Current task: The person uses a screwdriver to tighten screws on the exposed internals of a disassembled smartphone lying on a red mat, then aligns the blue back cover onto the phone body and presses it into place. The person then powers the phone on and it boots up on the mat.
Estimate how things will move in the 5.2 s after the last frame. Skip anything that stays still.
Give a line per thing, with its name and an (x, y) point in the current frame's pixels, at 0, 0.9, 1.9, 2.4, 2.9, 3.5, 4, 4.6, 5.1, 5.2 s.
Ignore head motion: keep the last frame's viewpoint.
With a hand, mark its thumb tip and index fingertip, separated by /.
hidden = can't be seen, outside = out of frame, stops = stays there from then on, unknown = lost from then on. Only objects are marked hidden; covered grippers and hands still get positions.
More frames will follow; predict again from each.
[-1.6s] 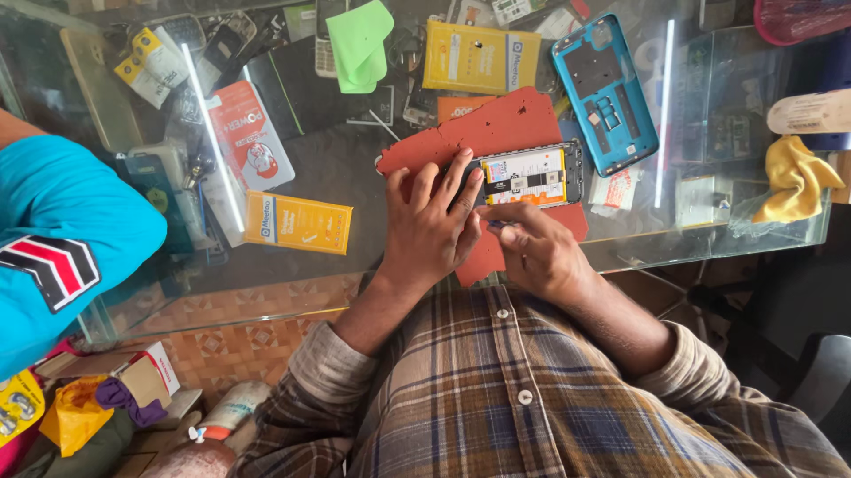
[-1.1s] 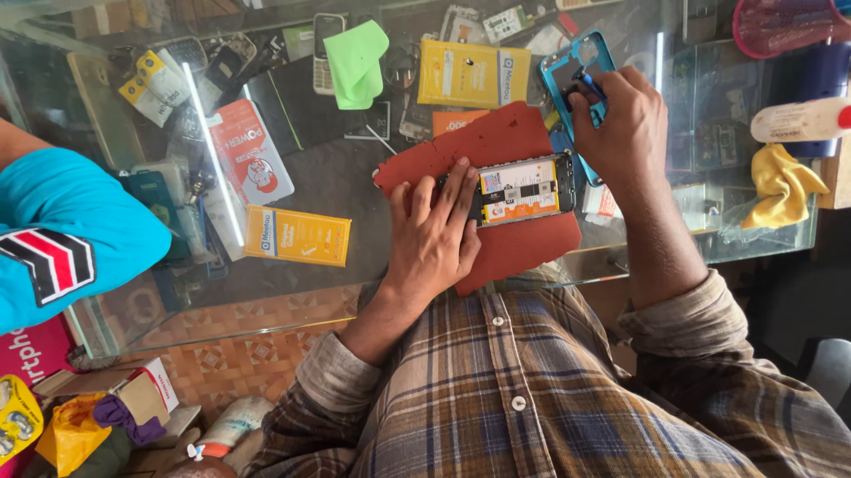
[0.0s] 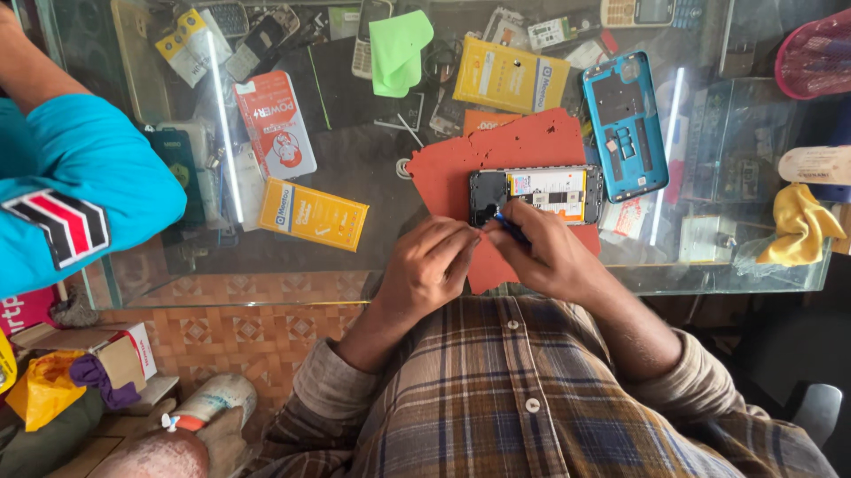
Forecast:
small blue screwdriver: (509, 226) (531, 230) (504, 188) (504, 187) (502, 189) (580, 146) (657, 175) (541, 229) (520, 236) (535, 218)
left hand: (469, 242)/(472, 232) (480, 238)/(476, 230) (452, 210)/(478, 182) (475, 211)/(475, 175) (469, 215)/(459, 160) (487, 228)/(468, 178) (488, 227)/(472, 174) (506, 251)/(503, 235) (493, 249)/(493, 243) (492, 242)/(493, 232)
right hand: (493, 236)/(502, 229) (516, 240)/(573, 235) (494, 189)/(514, 180) (485, 192)/(510, 175) (481, 191)/(503, 178) (562, 165)/(614, 129) (651, 177)/(659, 180) (535, 236)/(540, 226) (519, 243)/(522, 233) (539, 228)/(530, 212)

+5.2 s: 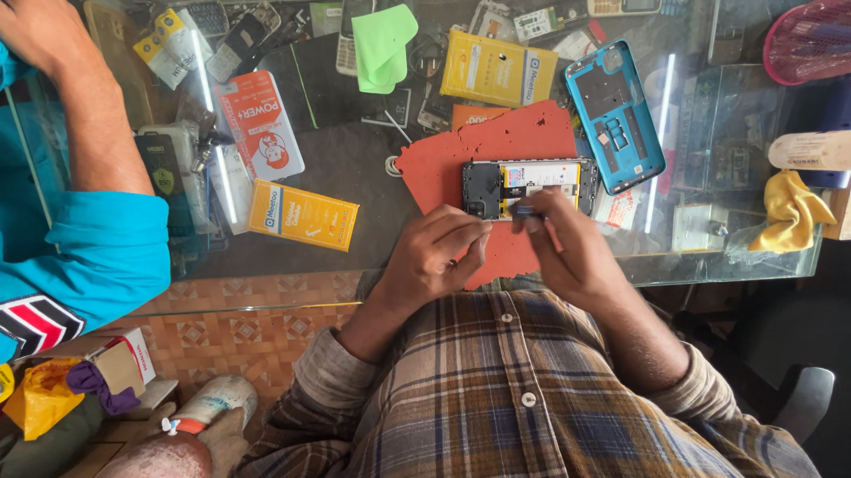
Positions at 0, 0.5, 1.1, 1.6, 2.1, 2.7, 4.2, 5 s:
small blue screwdriver: (527, 212) (545, 240) (535, 236) (526, 189) (520, 189) (529, 186) (552, 148) (536, 241)
left hand: (484, 238)/(485, 228) (488, 238)/(486, 227) (492, 228)/(489, 218) (476, 209)/(500, 190) (478, 202)/(485, 167) (476, 202)/(485, 171) (495, 222)/(490, 205) (475, 238)/(470, 230)
right hand: (530, 223)/(521, 207) (533, 243)/(591, 248) (527, 238)/(567, 243) (527, 191)/(547, 191) (509, 194)/(547, 177) (502, 188)/(547, 171) (552, 164)/(559, 154) (524, 245)/(588, 237)

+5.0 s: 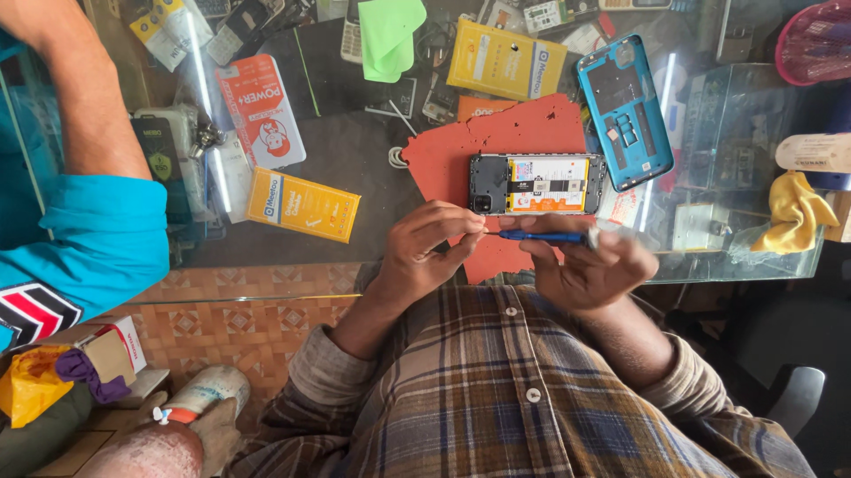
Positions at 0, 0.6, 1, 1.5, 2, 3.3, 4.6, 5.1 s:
small blue screwdriver: (543, 236) (519, 233) (499, 199) (502, 189) (493, 192) hidden (512, 208) (555, 206)
left hand: (479, 233)/(475, 224) (478, 219)/(469, 213) (470, 199)/(464, 194) (461, 206)/(471, 189) (480, 214)/(465, 166) (477, 217)/(464, 163) (490, 224)/(492, 208) (476, 224)/(476, 213)
right hand: (530, 240)/(597, 234) (506, 233)/(528, 238) (495, 203)/(503, 194) (489, 191)/(522, 174) (487, 202)/(506, 177) (473, 204)/(470, 180) (508, 214)/(518, 208) (549, 220)/(536, 208)

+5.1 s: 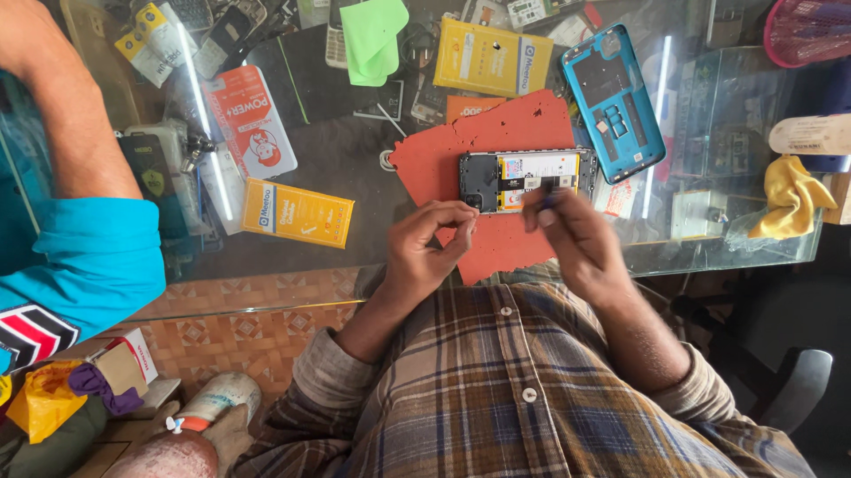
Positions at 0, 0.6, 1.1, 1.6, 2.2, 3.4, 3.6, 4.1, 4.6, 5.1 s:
small blue screwdriver: (548, 202) (548, 240) (525, 227) (525, 195) (516, 191) (624, 166) (600, 164) (520, 230) (554, 222) (523, 240)
blue phone back cover: (613, 104) (613, 104) (613, 104) (613, 104) (613, 104) (608, 101) (617, 99) (636, 103) stops
left hand: (470, 223)/(469, 213) (488, 233)/(460, 212) (495, 214)/(469, 190) (477, 202)/(475, 182) (492, 208)/(466, 156) (484, 206)/(466, 163) (483, 208)/(464, 169) (500, 245)/(500, 230) (468, 243)/(468, 232) (477, 243)/(475, 233)
right hand: (542, 216)/(529, 205) (532, 244)/(590, 251) (519, 227)/(541, 227) (519, 196)/(541, 197) (496, 201)/(535, 176) (616, 173)/(628, 175) (605, 178)/(625, 180) (511, 241)/(525, 226) (530, 222)/(547, 208) (514, 248)/(562, 252)

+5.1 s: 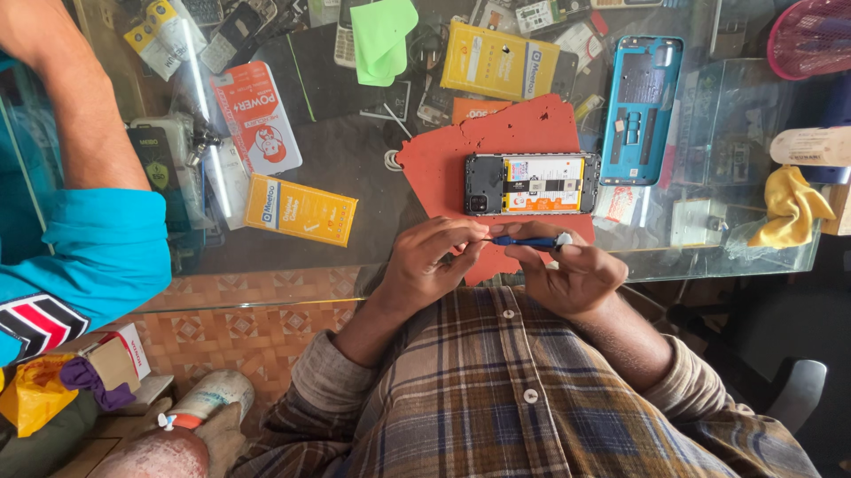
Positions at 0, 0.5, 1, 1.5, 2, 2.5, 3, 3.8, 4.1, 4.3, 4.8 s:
small blue screwdriver: (527, 242) (521, 252) (517, 241) (533, 158) (533, 149) (523, 154) (512, 155) (632, 171) (563, 197) (504, 246) (497, 242)
left hand: (481, 244)/(478, 234) (480, 240)/(476, 234) (487, 220)/(485, 207) (471, 177)/(497, 159) (477, 191)/(482, 153) (478, 192)/(485, 162) (474, 190)/(481, 160) (475, 190)/(479, 162) (499, 230)/(494, 213) (488, 260)/(486, 248) (476, 267)/(476, 257)
right hand: (517, 250)/(565, 255) (508, 253)/(535, 259) (511, 234)/(537, 242) (528, 167)/(554, 163) (512, 155)/(557, 131) (502, 161)/(548, 142) (499, 160)/(521, 146) (640, 180)/(652, 177) (561, 209)/(570, 200) (496, 259)/(507, 252) (504, 256)/(506, 244)

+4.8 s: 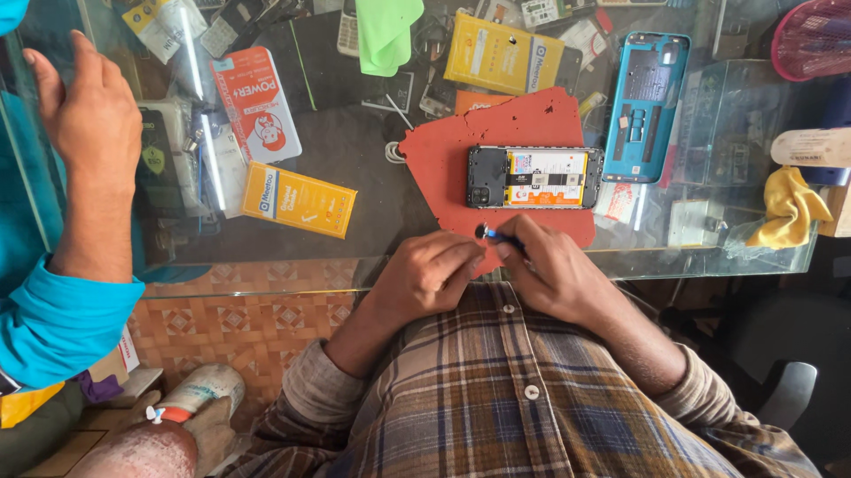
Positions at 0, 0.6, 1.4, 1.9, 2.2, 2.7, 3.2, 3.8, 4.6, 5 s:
small blue screwdriver: (497, 236) (536, 246) (498, 210) (491, 203) (484, 204) (477, 208) (540, 151) (661, 111) (524, 228) (515, 226)
left hand: (475, 261)/(476, 250) (479, 247)/(476, 234) (477, 219)/(468, 208) (449, 222)/(468, 203) (485, 215)/(453, 155) (488, 204)/(463, 141) (490, 207)/(452, 143) (485, 205)/(451, 147) (490, 245)/(494, 231) (488, 247)/(483, 238)
right hand: (504, 250)/(506, 239) (518, 250)/(574, 253) (497, 219)/(512, 216) (494, 208)/(502, 204) (477, 213)/(503, 196) (475, 220)/(478, 206) (527, 166)/(553, 124) (642, 112)/(653, 101) (507, 237)/(520, 237) (513, 235)/(515, 235)

